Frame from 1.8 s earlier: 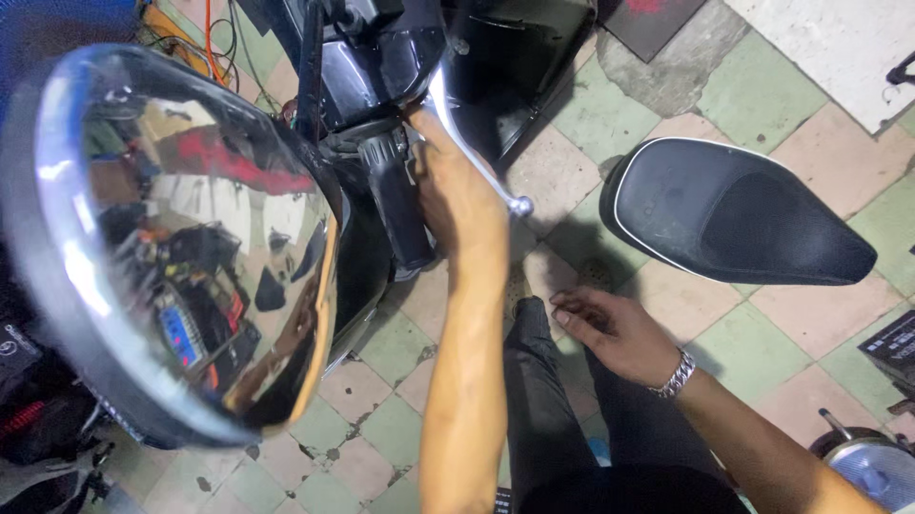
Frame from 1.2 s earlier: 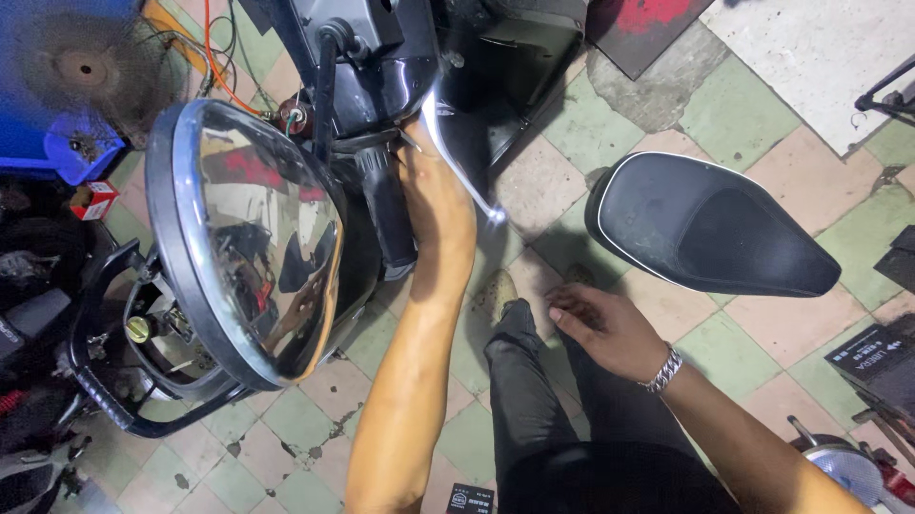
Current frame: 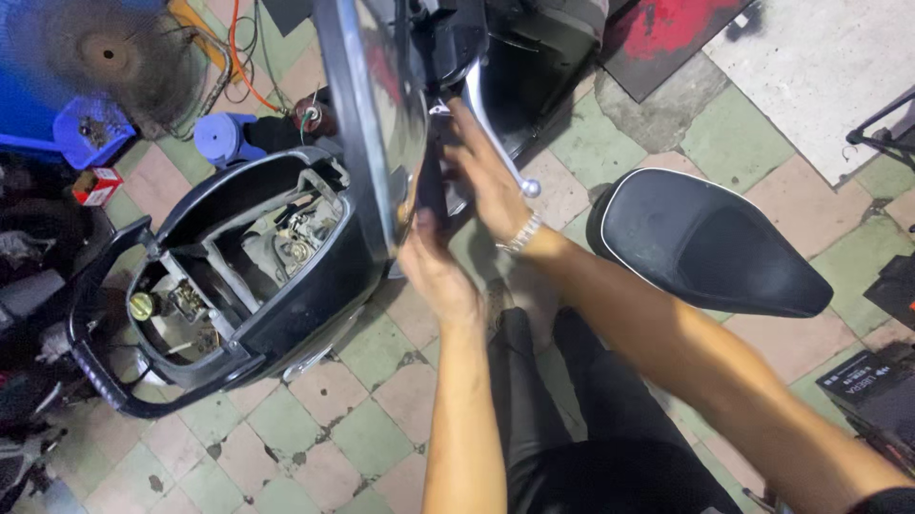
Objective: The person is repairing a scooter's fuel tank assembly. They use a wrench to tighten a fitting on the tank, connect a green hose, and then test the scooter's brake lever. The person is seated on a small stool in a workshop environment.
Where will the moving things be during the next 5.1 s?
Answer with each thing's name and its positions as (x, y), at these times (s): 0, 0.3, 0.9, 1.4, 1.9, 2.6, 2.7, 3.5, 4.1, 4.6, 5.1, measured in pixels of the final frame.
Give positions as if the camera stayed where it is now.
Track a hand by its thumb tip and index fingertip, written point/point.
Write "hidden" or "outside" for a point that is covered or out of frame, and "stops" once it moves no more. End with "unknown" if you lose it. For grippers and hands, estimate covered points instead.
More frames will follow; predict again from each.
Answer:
black scooter handlebar with mirror and brake lever: (426, 136) (433, 125) (418, 126) (398, 151) (405, 154) hidden hidden hidden hidden hidden hidden
left hand: (428, 212)/(426, 191) (437, 204)/(427, 184) (432, 210)/(417, 188) (402, 244)/(385, 214) (397, 322)/(443, 291) (368, 322)/(375, 317) (359, 326)/(365, 321) (227, 416)/(242, 411) (102, 220)/(118, 215) (156, 76)/(172, 78) (279, 16)/(293, 22)
right hand: (458, 159)/(452, 106) (417, 134)/(437, 100) (396, 140)/(419, 92) (512, 184)/(441, 169) (442, 371)/(419, 321) (402, 305)/(399, 319) (390, 303)/(388, 313) (215, 359)/(228, 350) (122, 257)/(147, 251) (139, 72)/(167, 75) (304, 65)/(320, 74)

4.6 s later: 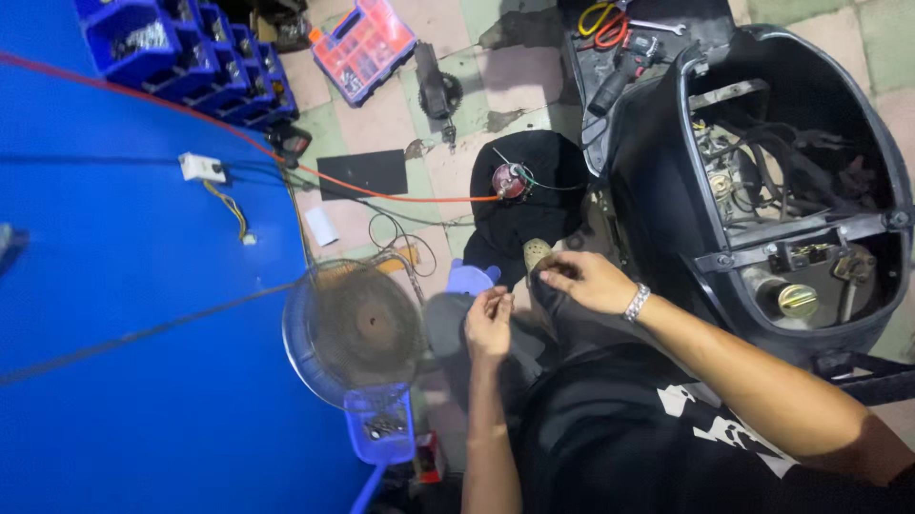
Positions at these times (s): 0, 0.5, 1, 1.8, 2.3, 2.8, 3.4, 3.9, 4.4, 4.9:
red and silver metal canister: (509, 181) (509, 181) (509, 181) (509, 181) (533, 141) (533, 140) (532, 158) stops
orange air hose: (336, 183) (336, 183) (336, 183) (336, 183) (382, 156) (404, 147) (405, 144) (392, 145) (379, 141) (386, 125)
left hand: (509, 296)/(506, 292) (512, 189)/(511, 187) (504, 108)/(506, 109) (515, 162)/(516, 147) (526, 156)/(521, 153) (522, 141)/(516, 140) (512, 131)/(498, 133) (505, 120)/(494, 127) stops
right hand: (546, 279)/(543, 272) (586, 175)/(584, 176) (589, 152)/(592, 157) (546, 186)/(547, 187) (531, 183)/(532, 184) (535, 183)/(538, 183) (556, 172)/(566, 175) (550, 142)/(563, 155) (545, 143)/(563, 156) (548, 150)/(565, 156)

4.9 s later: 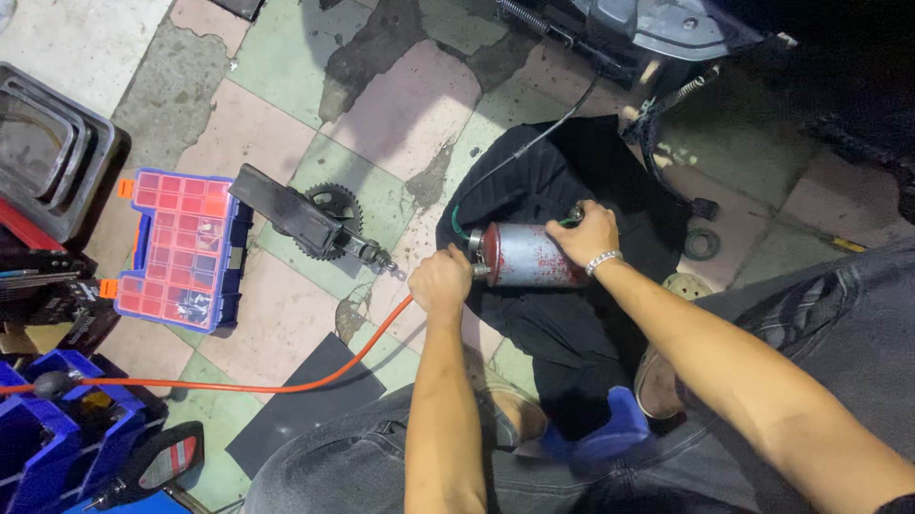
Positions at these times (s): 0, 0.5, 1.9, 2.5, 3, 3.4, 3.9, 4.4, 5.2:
red and silver metal canister: (533, 256) (536, 256) (528, 248) (497, 246) (497, 246) hidden hidden hidden hidden
orange air hose: (317, 384) (321, 404) (292, 387) (263, 371) stops
left hand: (452, 245)/(446, 265) (452, 245)/(447, 266) (467, 253)/(447, 249) outside unknown
right hand: (550, 223)/(579, 205) (588, 211)/(578, 214) (605, 227)/(624, 225) outside unknown

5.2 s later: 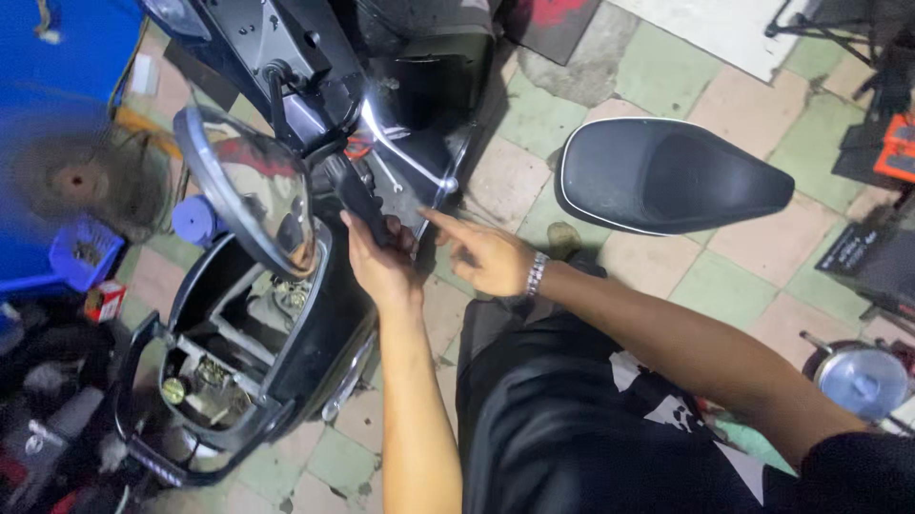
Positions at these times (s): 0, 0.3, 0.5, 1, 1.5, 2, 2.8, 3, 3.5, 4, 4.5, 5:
black scooter handlebar with mirror and brake lever: (329, 154) (317, 152) (313, 153) (321, 151) (323, 155) (331, 155) (329, 156) (330, 151) (323, 158) (333, 152) (327, 185) (323, 193)
left hand: (343, 214)/(376, 215) (328, 208)/(360, 198) (327, 209)/(357, 197) (333, 209)/(366, 198) (340, 215)/(371, 203) (348, 215)/(378, 203) (348, 216)/(380, 207) (350, 212)/(384, 206) (346, 216)/(372, 198) (355, 213)/(374, 195) (354, 236)/(350, 212) (357, 243)/(358, 222)
right hand: (458, 263)/(423, 204) (386, 210)/(350, 127) (375, 198)/(337, 121) (357, 174)/(327, 124) (355, 173)/(326, 116) (366, 174)/(341, 121) (334, 171)/(352, 119) (334, 169)/(347, 119) (335, 181)/(348, 125) (344, 185)/(357, 114) (436, 158)/(377, 195) (429, 174)/(381, 187)

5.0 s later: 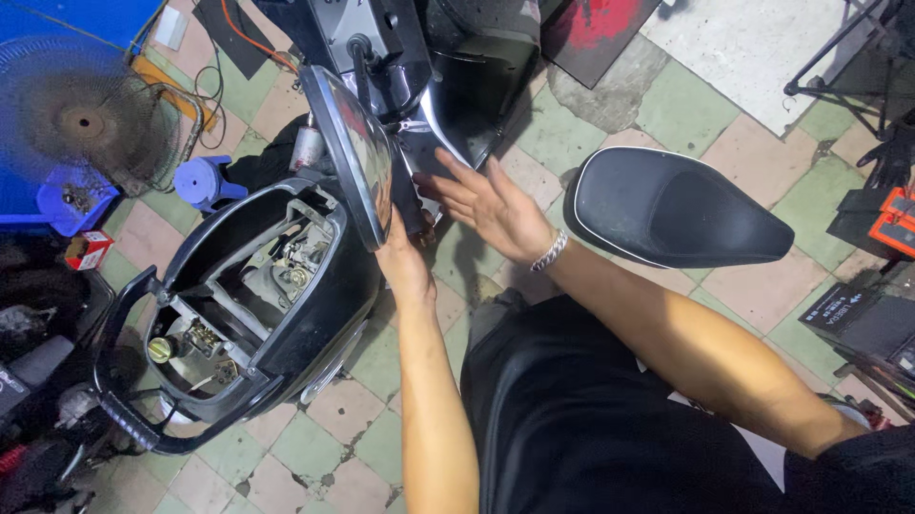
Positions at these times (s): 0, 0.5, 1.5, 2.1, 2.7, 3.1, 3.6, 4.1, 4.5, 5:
black scooter handlebar with mirror and brake lever: (393, 138) (393, 140) (394, 141) (398, 139) (390, 128) (391, 123) (393, 118) (384, 125) (384, 123) (381, 130)
left hand: (390, 205)/(393, 185) (390, 201)/(395, 179) (391, 203)/(391, 180) (392, 196)/(391, 169) (384, 195)/(395, 184) (385, 190)/(388, 172) (387, 181)/(395, 165) (378, 185)/(412, 188) (377, 186)/(411, 188) (371, 189)/(405, 190)
right hand: (495, 154)/(435, 155) (474, 179)/(435, 157) (453, 183)/(431, 138) (481, 167)/(445, 166) (379, 162)/(361, 132) (415, 203)/(389, 142) (426, 170)/(413, 147) (413, 158)/(405, 155) (416, 172)/(406, 164) (497, 151)/(460, 140)

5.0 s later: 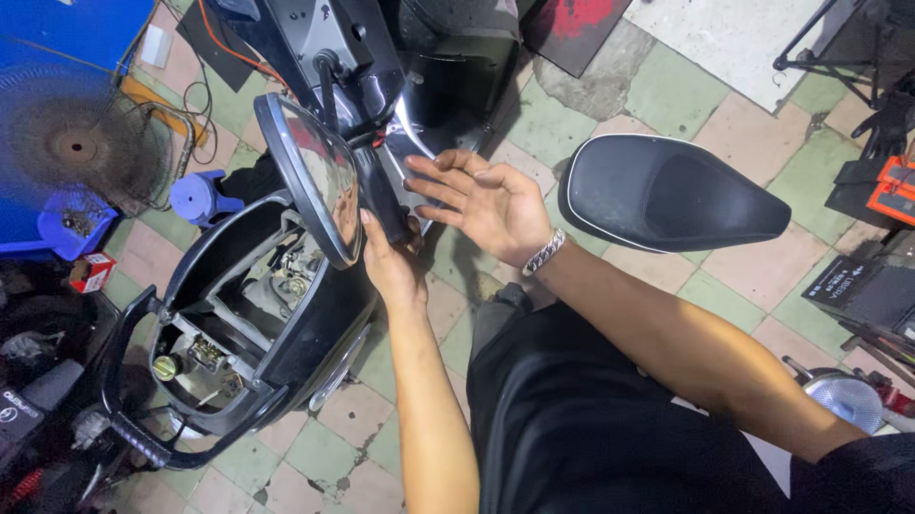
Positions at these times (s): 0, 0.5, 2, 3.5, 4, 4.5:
red and silver metal canister: (290, 173) (290, 173) (290, 173) (290, 173) (300, 43) (324, 87)
orange air hose: (226, 50) (226, 50) (226, 50) (226, 50) outside outside
left hand: (360, 215)/(397, 209) (365, 220)/(392, 210) (296, 323)/(306, 317) (249, 84)/(251, 91) (344, 22)/(340, 30) (310, 92)/(314, 87)
right hand: (481, 172)/(442, 162) (455, 186)/(418, 169) (335, 278)/(329, 292) (314, 155)/(305, 153) (371, 113)/(375, 111) (346, 142)/(351, 145)

